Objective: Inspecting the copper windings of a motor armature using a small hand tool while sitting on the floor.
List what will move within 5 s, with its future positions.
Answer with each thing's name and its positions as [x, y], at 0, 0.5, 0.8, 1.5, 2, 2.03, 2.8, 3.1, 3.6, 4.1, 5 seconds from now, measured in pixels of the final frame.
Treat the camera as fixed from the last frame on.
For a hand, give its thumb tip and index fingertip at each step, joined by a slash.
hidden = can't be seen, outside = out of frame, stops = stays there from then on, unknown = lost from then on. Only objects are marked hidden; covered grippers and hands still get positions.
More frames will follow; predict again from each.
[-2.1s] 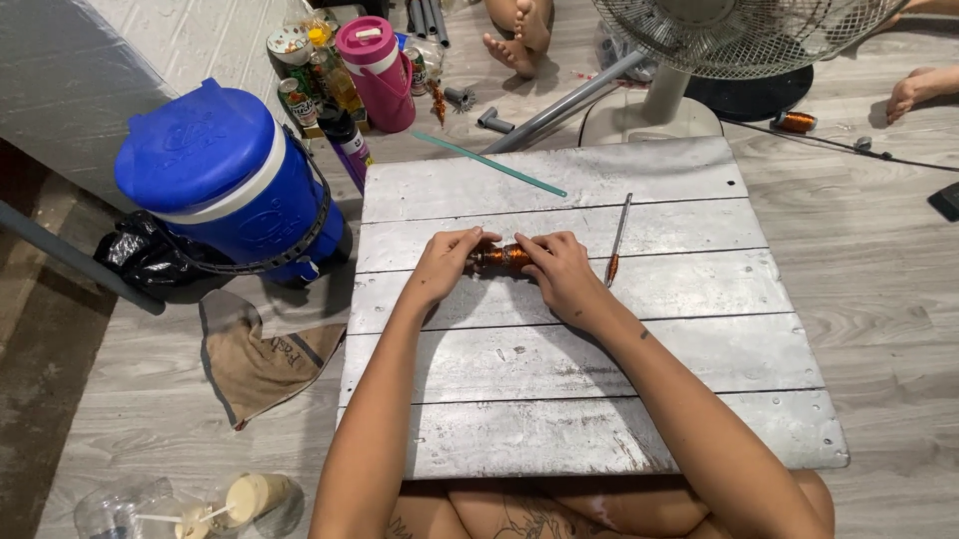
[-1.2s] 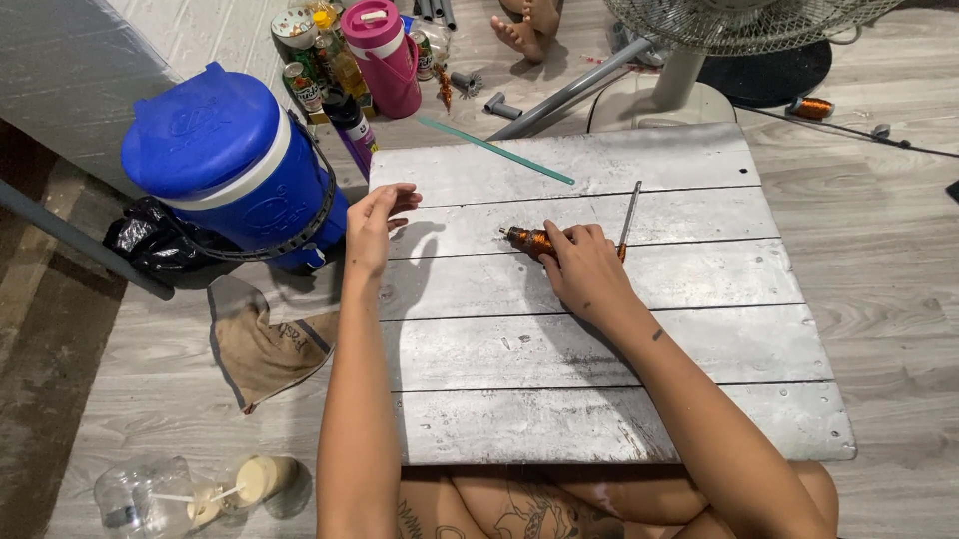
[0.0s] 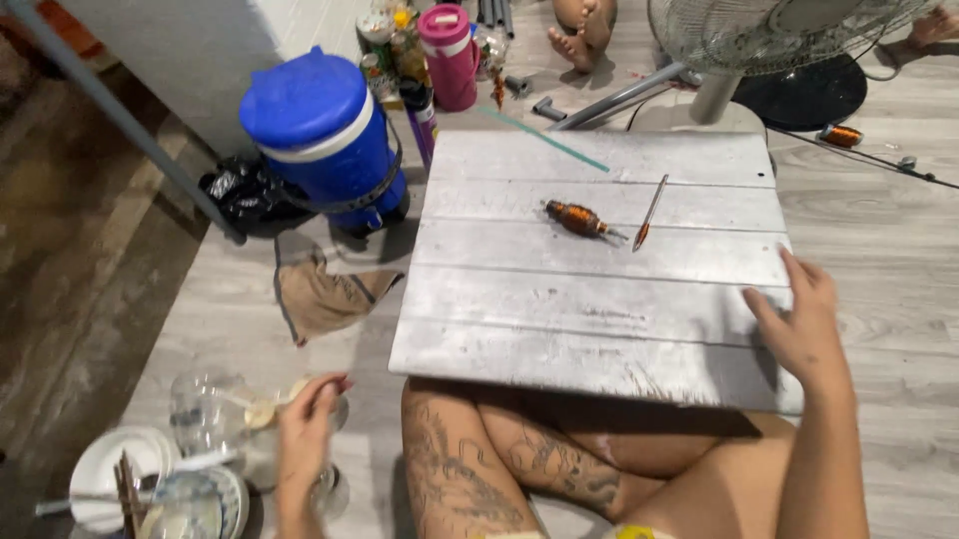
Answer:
thin metal rod with small copper coil: [650, 214] [650, 214] [650, 214] [650, 214] [650, 214] [650, 214] [650, 214] [650, 214] [650, 214] [650, 214] [679, 424]
low white plank table: [596, 255] [608, 258] [616, 257] [608, 247] [595, 244] [591, 251] [603, 303] [605, 369] [603, 490] [594, 532] [609, 538]
left hand: [332, 392]/[345, 377] [421, 302]/[389, 284] [425, 293]/[399, 280] [417, 288]/[402, 279] [416, 275]/[394, 274] [416, 278]/[394, 277] [411, 326]/[393, 331] [391, 393]/[373, 396] [359, 524]/[336, 536] outside outside/[424, 482]
right hand: [747, 295]/[780, 252] [770, 343]/[800, 313] [772, 332]/[801, 303] [763, 320]/[795, 290] [751, 314]/[780, 289] [749, 316]/[778, 291] [772, 379]/[806, 352] [791, 465]/[822, 432] outside outside [705, 467]/[701, 457]

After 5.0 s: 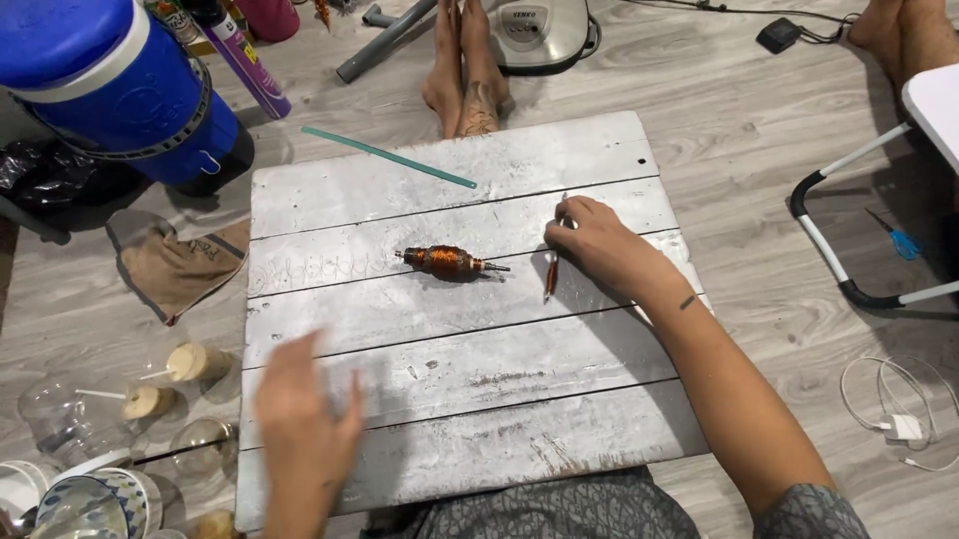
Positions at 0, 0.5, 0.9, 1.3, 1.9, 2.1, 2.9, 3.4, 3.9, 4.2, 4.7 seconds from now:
thin metal rod with small copper coil: [556, 252] [507, 268] [500, 275] [502, 270] [498, 288] [506, 291] [510, 278] [513, 267] [518, 265] [530, 281] [539, 291]
left hand: [355, 372]/[321, 330] [488, 285]/[497, 254] [492, 287]/[492, 277] [475, 282]/[477, 276] [460, 292]/[469, 281] [451, 280]/[460, 277] [427, 266]/[436, 272] [413, 260]/[415, 262] [387, 250]/[389, 249] [368, 244]/[369, 242] [341, 238]/[341, 237]
right hand: [560, 251]/[556, 246] [548, 254]/[530, 263] [514, 276]/[512, 270] [517, 271]/[510, 263] [506, 292]/[508, 294] [501, 305]/[502, 285] [520, 284]/[521, 278] [519, 272]/[516, 279] [519, 270]/[519, 282] [520, 293]/[528, 279] [533, 297]/[533, 282]

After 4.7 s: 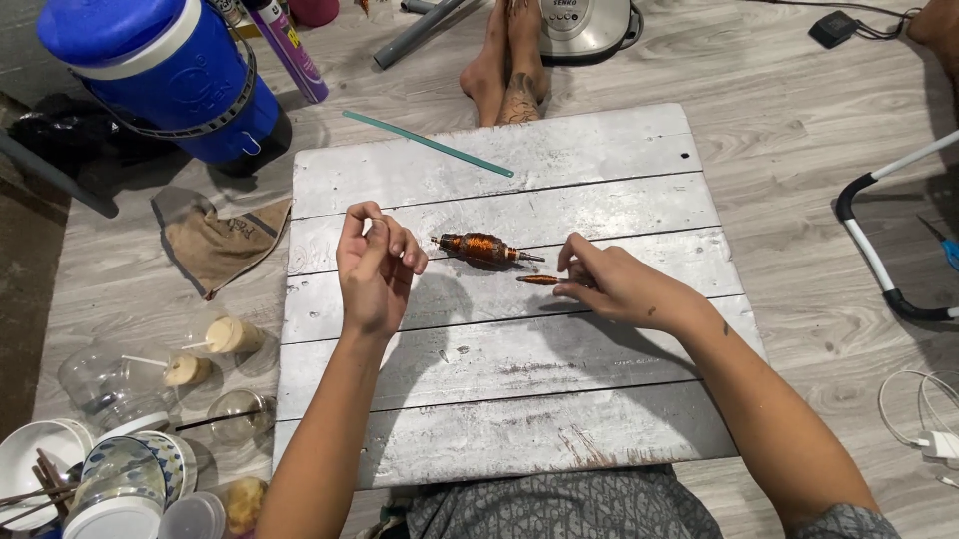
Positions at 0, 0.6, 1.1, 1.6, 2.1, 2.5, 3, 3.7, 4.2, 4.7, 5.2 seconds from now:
thin metal rod with small copper coil: [572, 281] [611, 284] [649, 297] stops
green hacksaw blade: [429, 142] [429, 142] [429, 142] [432, 136] [480, 220] [535, 316] [510, 348] [497, 344] [494, 346] [483, 348] [500, 349]
left hand: [375, 217]/[375, 215] [439, 243]/[441, 246] [520, 265]/[518, 260] [475, 157]/[475, 151] [490, 117]/[490, 105] [532, 301]/[541, 328] [540, 272]/[553, 286] [522, 282]/[543, 298] [523, 272]/[537, 309] [535, 294]/[522, 335] [551, 323]/[536, 358]
right hand: [564, 287]/[565, 272] [614, 289]/[624, 283] [536, 279]/[529, 269] [553, 256]/[549, 263] [548, 256]/[547, 264] [549, 255]/[547, 261] [579, 255]/[583, 262] [541, 284]/[549, 285] [544, 289]/[552, 290] [545, 298]/[545, 297] [566, 289]/[561, 290]

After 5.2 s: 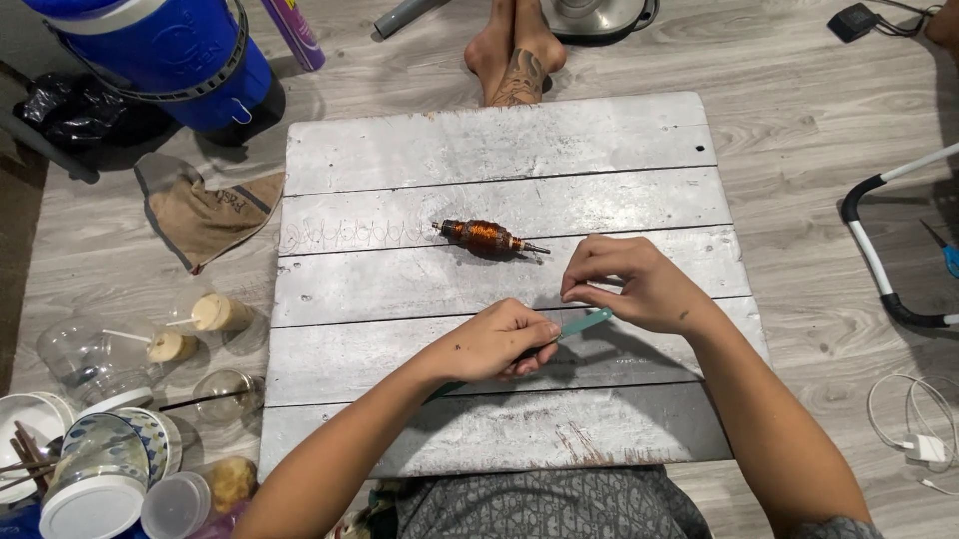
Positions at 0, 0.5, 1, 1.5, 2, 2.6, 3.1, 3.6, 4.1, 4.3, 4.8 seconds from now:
green hacksaw blade: [502, 359] [468, 331] [438, 337] [379, 323] [435, 346] [419, 314] [387, 348] [425, 379] [434, 346] [422, 369] [434, 306]
left hand: [554, 329]/[537, 365] [515, 298]/[514, 335] [517, 316]/[497, 364] [476, 270]/[474, 302] [515, 345]/[490, 381] [488, 276]/[490, 314] [472, 305]/[472, 330] [504, 365]/[491, 405] [500, 313]/[488, 353] [500, 372]/[470, 401] [495, 256]/[486, 293]
right hand: [570, 294]/[565, 294] [544, 317]/[540, 313] [538, 303]/[531, 302] [520, 322]/[514, 320] [536, 291]/[533, 292] [519, 302]/[515, 312] [518, 322]/[522, 323] [518, 325]/[521, 331] [515, 328]/[505, 332] [528, 320]/[521, 320] [527, 283]/[515, 287]

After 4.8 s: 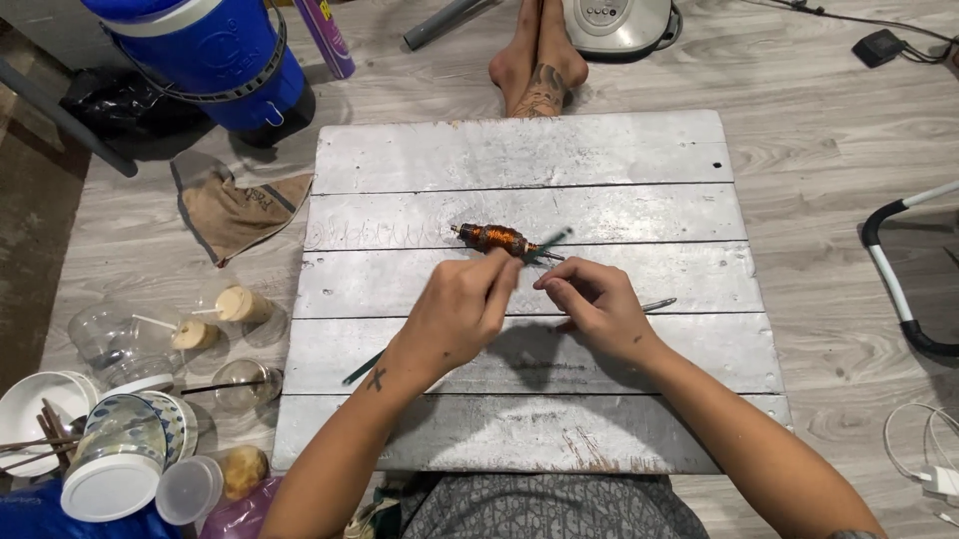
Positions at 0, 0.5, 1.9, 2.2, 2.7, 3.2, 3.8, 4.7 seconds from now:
green hacksaw blade: [456, 305] [438, 299] [453, 288] [477, 308] [476, 307] [467, 322] [477, 346] [409, 341]
left hand: [518, 260]/[507, 296] [507, 266]/[500, 284] [511, 257]/[511, 292] [525, 290]/[529, 325] [517, 294]/[515, 327] [511, 312]/[517, 343] [535, 348]/[522, 379] [497, 350]/[498, 368]
right hand: [546, 288]/[534, 292] [557, 296]/[551, 298] [556, 299]/[558, 306] [560, 290]/[563, 291] [544, 315]/[549, 328] [544, 317]/[546, 323] [553, 310]/[556, 316] [539, 319]/[544, 316]

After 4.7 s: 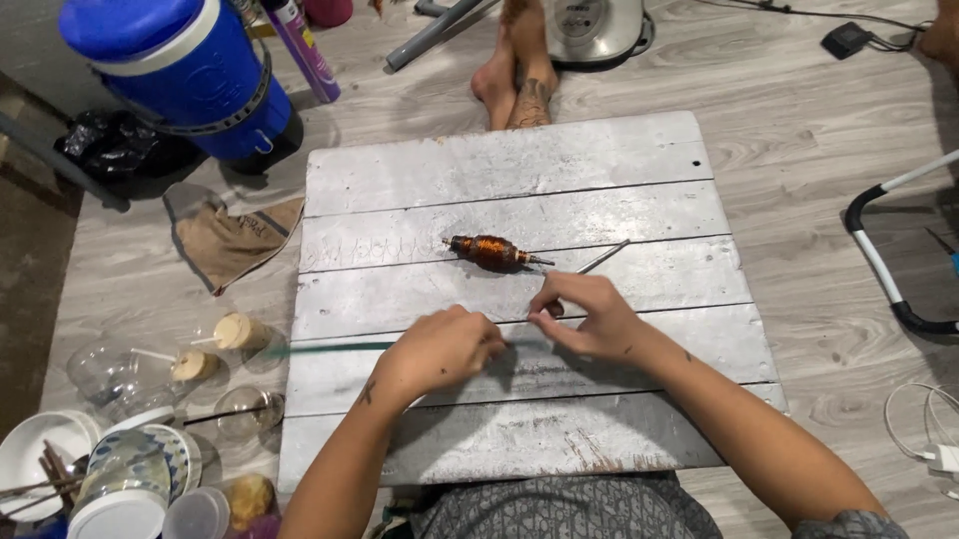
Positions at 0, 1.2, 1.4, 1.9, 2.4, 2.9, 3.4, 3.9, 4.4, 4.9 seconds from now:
green hacksaw blade: [402, 344] [442, 308] [453, 324] [449, 317] [418, 340] [449, 358] [442, 323] [399, 351] [448, 361] [423, 337]
left hand: [489, 349]/[491, 367] [510, 300]/[509, 305] [526, 341]/[515, 353] [508, 293]/[504, 323] [487, 303]/[489, 330] [519, 369]/[511, 393] [500, 298]/[502, 328] [489, 324]/[473, 349] [517, 380]/[498, 396] [494, 300]/[495, 325]
right hand: [529, 316]/[533, 314] [538, 295]/[532, 294] [541, 295]/[539, 294] [534, 312]/[531, 314] [524, 322]/[522, 319] [543, 304]/[543, 306] [525, 320]/[526, 325] [530, 338]/[528, 338] [535, 335]/[539, 335] [524, 335]/[524, 335]

